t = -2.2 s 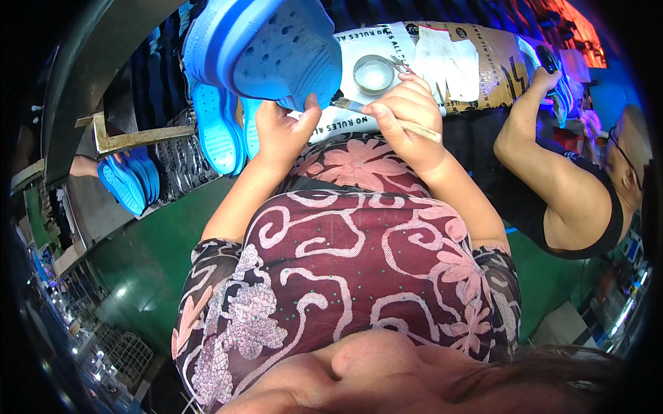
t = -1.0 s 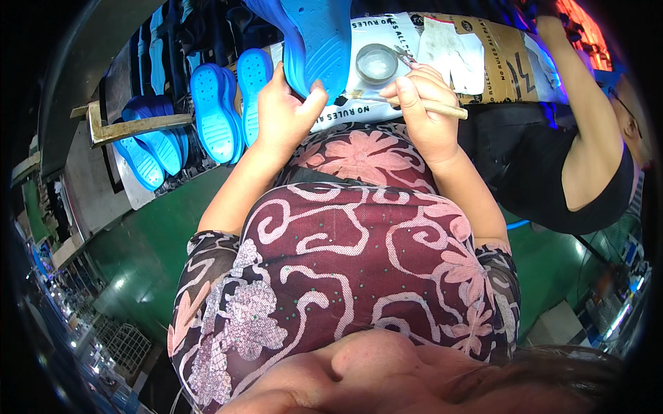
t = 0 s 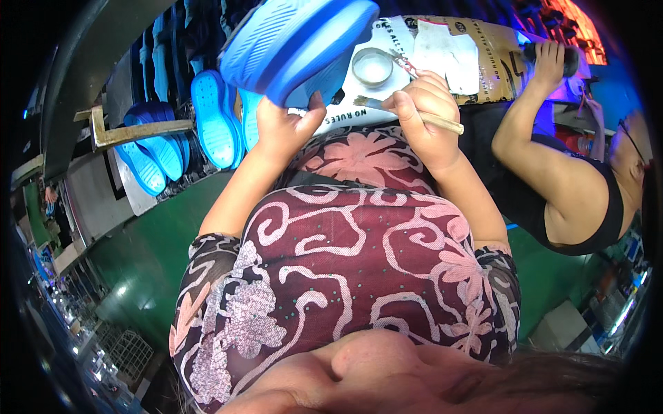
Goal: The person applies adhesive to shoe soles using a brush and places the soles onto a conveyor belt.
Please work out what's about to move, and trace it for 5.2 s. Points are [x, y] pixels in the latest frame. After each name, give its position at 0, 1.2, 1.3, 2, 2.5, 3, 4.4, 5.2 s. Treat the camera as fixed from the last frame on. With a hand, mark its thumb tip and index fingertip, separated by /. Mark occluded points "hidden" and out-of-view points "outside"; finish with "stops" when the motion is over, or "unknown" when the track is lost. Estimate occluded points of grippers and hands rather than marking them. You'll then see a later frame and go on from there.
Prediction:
wooden-handled glue brush: [409, 114] [431, 105] [422, 105] [414, 70] [382, 70] [405, 68] [370, 103] [374, 109]
stacked blue shoe soles: [214, 119] [214, 119] [214, 119] [193, 122] [208, 126] [201, 118] [233, 49] [221, 56]
left hand: [318, 94]/[310, 69] [311, 17]/[313, 5] [234, 67]/[229, 55] [191, 147]/[196, 153] [213, 153]/[220, 146] [218, 142]/[221, 130] [287, 101]/[273, 79] [285, 92]/[265, 71]
right hand: [397, 97]/[397, 107] [434, 89]/[418, 97] [424, 90]/[408, 97] [404, 56]/[398, 63] [370, 63]/[375, 66] [397, 54]/[391, 63] [360, 83]/[358, 96] [362, 89]/[361, 101]

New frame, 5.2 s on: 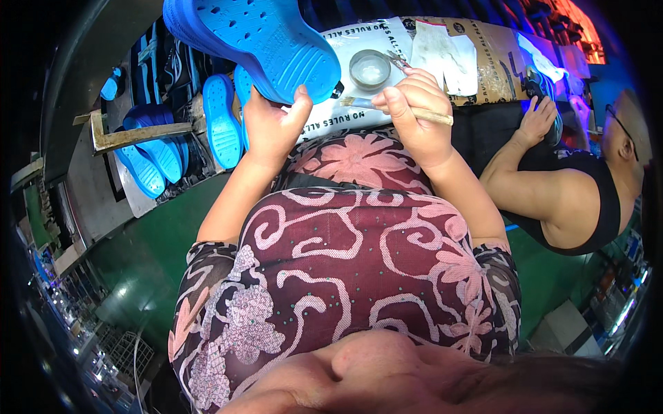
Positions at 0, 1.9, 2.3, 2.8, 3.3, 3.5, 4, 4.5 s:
wooden-handled glue brush: [397, 110] [423, 100] [431, 107] [438, 113] [422, 112] [418, 115] [420, 113] [417, 119]
stacked blue shoe soles: [261, 43] [273, 34] [407, 29] hidden hidden hidden hidden hidden
stacked blue shoe soles: [243, 91] [243, 91] [243, 91] [243, 91] [243, 91] [271, 104] [263, 111] [258, 122]
left hand: [305, 89]/[285, 67] [303, 81]/[283, 64] [319, 111]/[333, 53] unknown
right hand: [387, 90]/[384, 102] [417, 79]/[411, 91] [427, 90]/[419, 101] [445, 98]/[429, 106] [423, 93]/[407, 103] [419, 95]/[404, 107] [420, 93]/[406, 107] [415, 100]/[400, 113]

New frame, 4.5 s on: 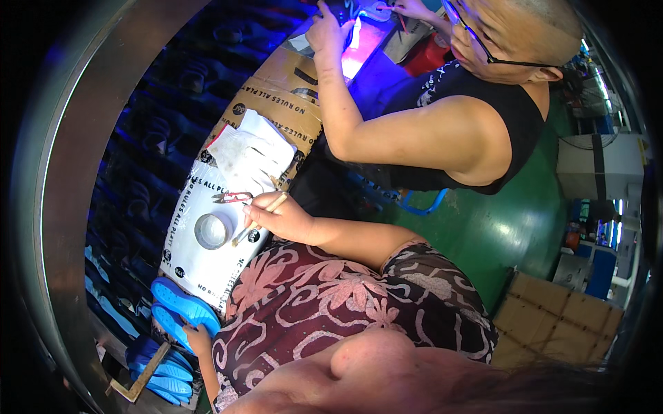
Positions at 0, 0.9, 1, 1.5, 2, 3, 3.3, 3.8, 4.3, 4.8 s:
wooden-handled glue brush: [260, 218] [255, 234] [255, 234] [250, 242] [234, 276] [236, 280] [235, 282] [235, 279] [236, 274] [247, 271]
stacked blue shoe soles: [186, 305] [180, 342] [177, 356] [151, 336] [160, 293] [161, 299] [160, 299] [158, 297] [153, 295] [155, 314]
left hand: [197, 325]/[191, 326] [192, 314]/[195, 311] [188, 314]/[190, 310] [195, 297]/[176, 287] [200, 287]/[178, 278] [204, 288]/[183, 285] [203, 288]/[184, 285] [200, 287]/[181, 285] [200, 287]/[177, 281] [201, 284]/[185, 282]
right hand: [246, 211]/[249, 225] [241, 227]/[245, 239] [242, 225]/[244, 237] [238, 232]/[241, 242] [221, 275]/[230, 272] [224, 282]/[232, 278] [221, 283]/[229, 278] [221, 279]/[230, 277] [223, 274]/[230, 271] [230, 274]/[237, 271]

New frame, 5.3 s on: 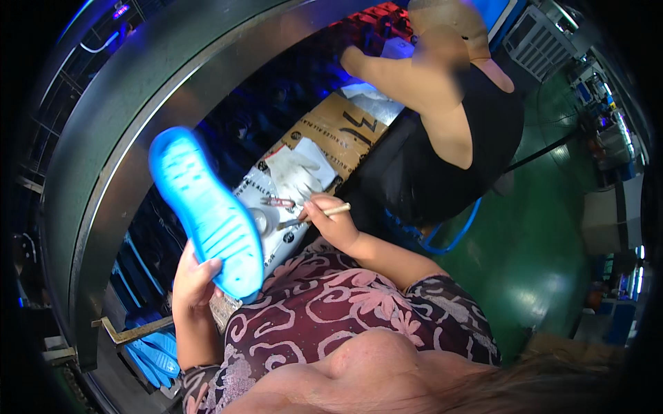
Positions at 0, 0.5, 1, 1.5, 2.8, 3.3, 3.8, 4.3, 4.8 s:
wooden-handled glue brush: [315, 215] [323, 215] [289, 224] [282, 235] [287, 227] [256, 257] [258, 257] [260, 260] [257, 263]
stacked blue shoe soles: [188, 311] [188, 311] [188, 311] [186, 322] [143, 284] [171, 250] [172, 250] [169, 251] [165, 253]
left hand: [219, 255]/[220, 223] [256, 13]/[260, 12] [174, 322]/[167, 319] [190, 334]/[185, 332] [197, 294]/[184, 285] [209, 275]/[194, 263] stops
right hand: [309, 204]/[307, 216] [318, 203]/[313, 216] [280, 213]/[277, 227] [272, 223]/[270, 238] [280, 211]/[276, 232] [243, 249]/[252, 257] [243, 248]/[252, 256] [246, 255]/[254, 260] [242, 257]/[250, 261]

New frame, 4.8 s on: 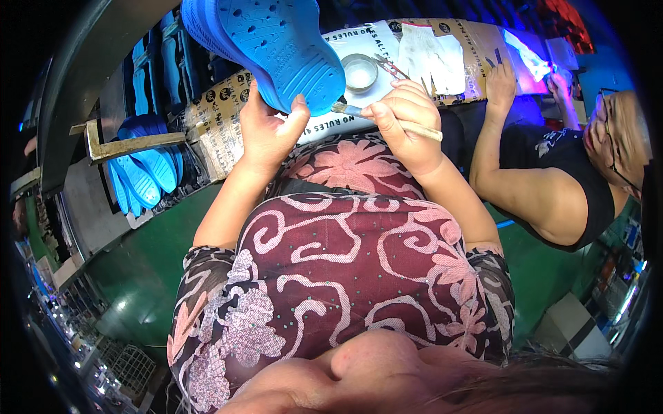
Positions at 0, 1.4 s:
wooden-handled glue brush: [387, 121] [397, 111]
right hand: [377, 105]/[375, 114] [387, 94]/[386, 104]

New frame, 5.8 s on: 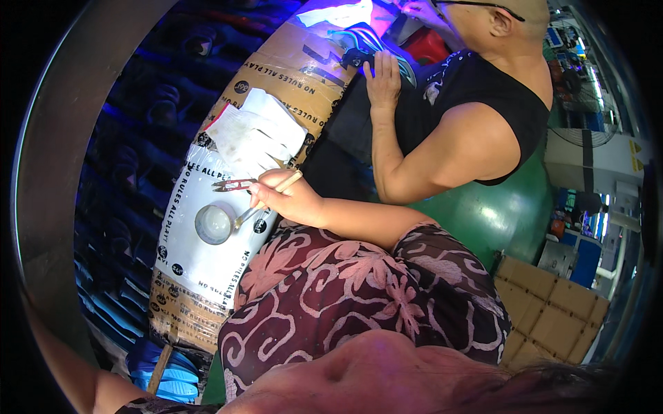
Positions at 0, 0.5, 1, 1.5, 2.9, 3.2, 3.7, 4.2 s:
wooden-handled glue brush: [268, 199] [268, 201] [263, 196] [278, 189] [267, 199] [275, 200] [266, 203] [263, 205]
stacked blue shoe soles: [174, 374] [174, 374] [174, 374] [174, 374] [196, 327] [184, 299] stops
stacked blue shoe soles: [174, 389] [174, 389] [174, 389] [174, 389] [174, 389] [174, 389] [162, 368] [193, 370]
right hand: [253, 189]/[256, 204] [255, 190]/[257, 206] [266, 181]/[264, 195] [270, 170]/[270, 188] [258, 181]/[260, 197] [266, 179]/[268, 195] [256, 185]/[259, 200] [251, 187]/[255, 202]

